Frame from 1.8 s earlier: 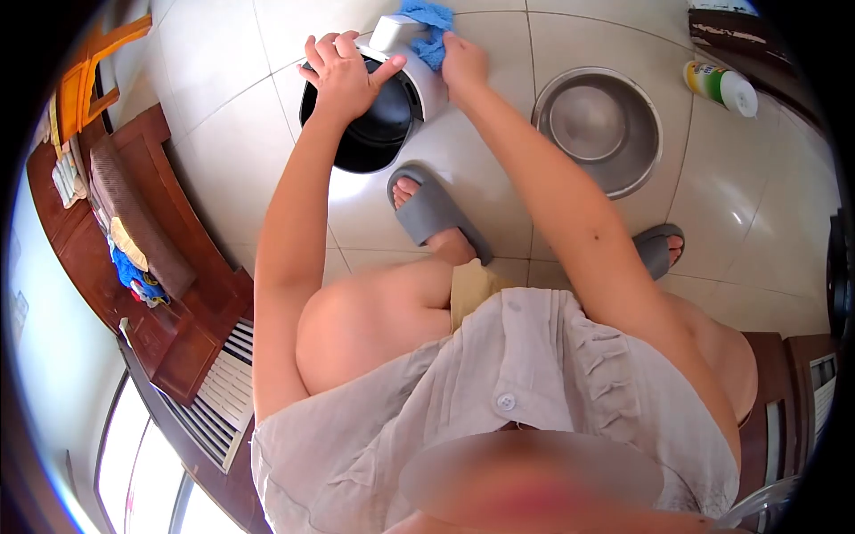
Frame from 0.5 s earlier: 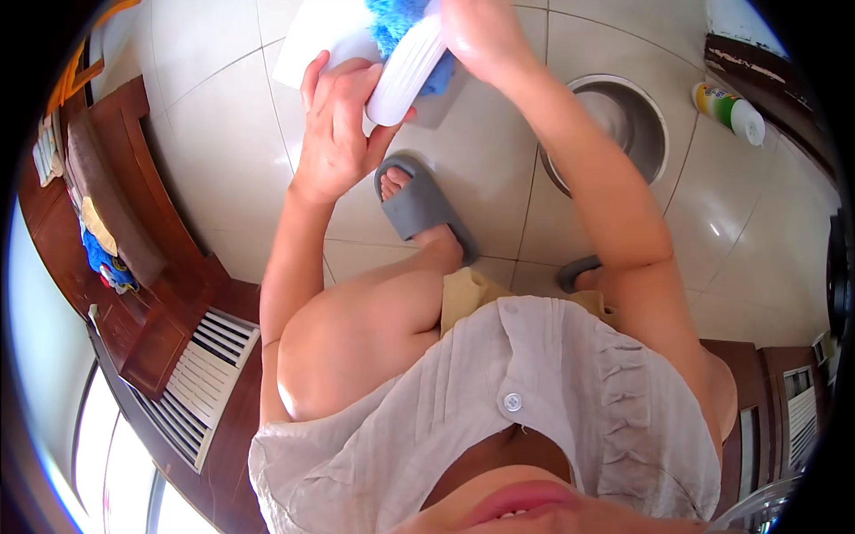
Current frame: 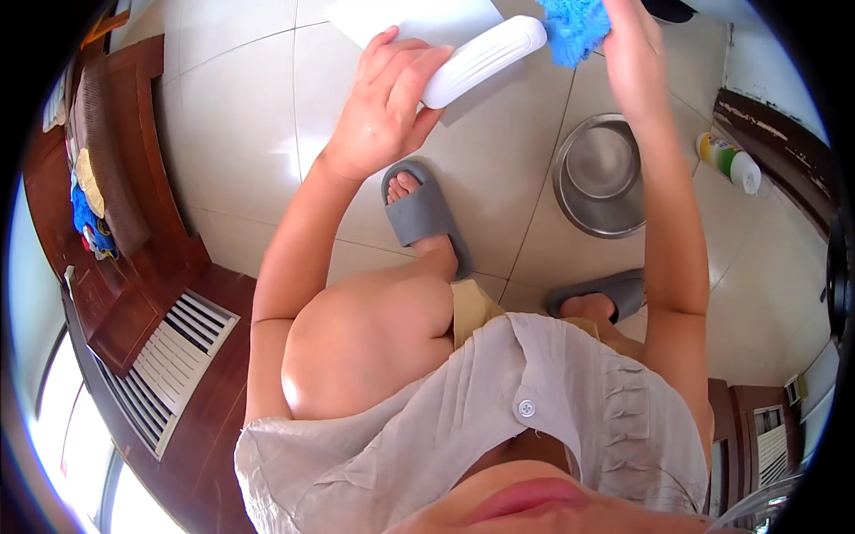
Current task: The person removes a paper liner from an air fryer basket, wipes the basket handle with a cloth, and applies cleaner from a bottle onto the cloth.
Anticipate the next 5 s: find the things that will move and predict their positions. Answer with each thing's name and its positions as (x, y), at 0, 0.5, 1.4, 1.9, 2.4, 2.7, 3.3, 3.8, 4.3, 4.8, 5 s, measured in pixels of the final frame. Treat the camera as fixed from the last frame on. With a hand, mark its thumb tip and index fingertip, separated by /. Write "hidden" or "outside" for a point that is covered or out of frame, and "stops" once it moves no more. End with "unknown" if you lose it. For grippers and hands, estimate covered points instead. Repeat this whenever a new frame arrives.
white air fryer basket: (434, 40) (414, 68) (405, 81) (405, 84) (410, 84) (411, 86) (425, 56) (437, 61) (441, 52) stops
blue cloth: (574, 27) (548, 33) (440, 44) (494, 40) (502, 48) (535, 52) (573, 44) (660, 127) (715, 223) (726, 206) (714, 195)
left hand: (436, 95)/(454, 50) (447, 87)/(447, 50) (432, 80)/(418, 44) (442, 81)/(426, 48) (421, 87)/(393, 57) (422, 90)/(384, 60) outside (511, 12)/outside (697, 215)/(727, 181) (728, 171)/(725, 152) (731, 139)/(726, 144)
right hand: outside (521, 70)/(515, 62) (472, 73)/(456, 59) (500, 55)/(492, 37) (522, 38)/(508, 40) (577, 11)/outside (638, 1)/outside (695, 128)/(666, 93) (747, 230)/(731, 218) (749, 208)/(725, 198) (747, 200)/(725, 188)

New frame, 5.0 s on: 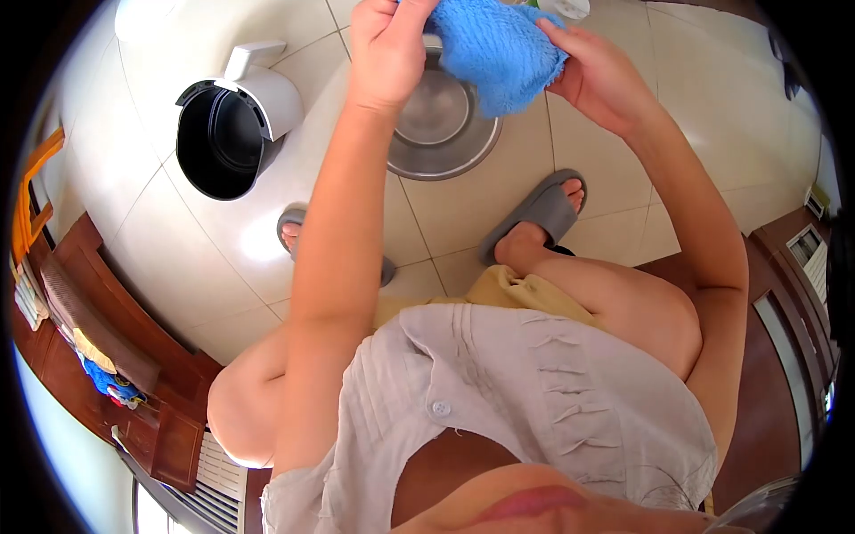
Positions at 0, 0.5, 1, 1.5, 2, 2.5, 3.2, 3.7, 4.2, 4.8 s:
blue cloth: (494, 51) (448, 55) (454, 46) (473, 63) (496, 77) (477, 63) (490, 52) (510, 65) (488, 51) (471, 48)
white and green cleaner bottle: (558, 7) (558, 7) (539, 10) (505, 52) (533, 29) (515, 13) (570, 1) (536, 3) outside outside
left hand: outside (415, 34)/(447, 26) (413, 27)/(451, 18) (457, 31)/(480, 19) (464, 23)/(512, 17) (439, 8)/outside outside/(499, 7) outside outside outside
right hand: (550, 21)/(519, 33) (545, 31)/(569, 0) (514, 29)/outside (535, 70)/(528, 5) (642, 41)/outside (616, 51)/(621, 6) unknown

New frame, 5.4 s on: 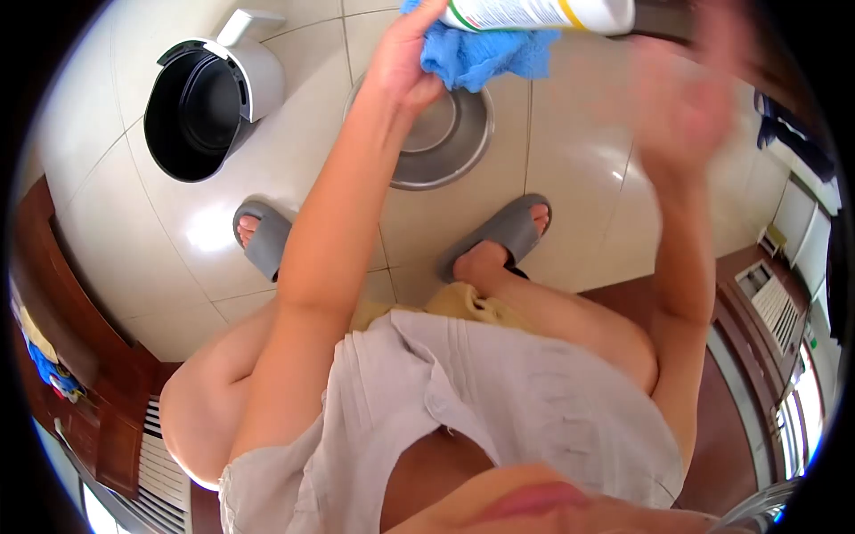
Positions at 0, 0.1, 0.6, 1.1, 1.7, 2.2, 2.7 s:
blue cloth: (481, 51) (481, 54) (518, 65) (527, 78) (525, 71) (495, 48) (504, 46)
white and green cleaner bottle: (537, 11) (549, 26) (640, 34) (617, 43) (634, 39) (611, 52) (591, 51)
left hand: outside outside outside/(540, 5) outside/(564, 6) outside/(548, 16) outside outside
right hand: (671, 64)/(729, 31) (675, 68)/(737, 35) (666, 64)/(715, 0) (664, 51)/(706, 24) (696, 51)/(713, 27) (642, 84)/(654, 38) (549, 77)/(559, 61)

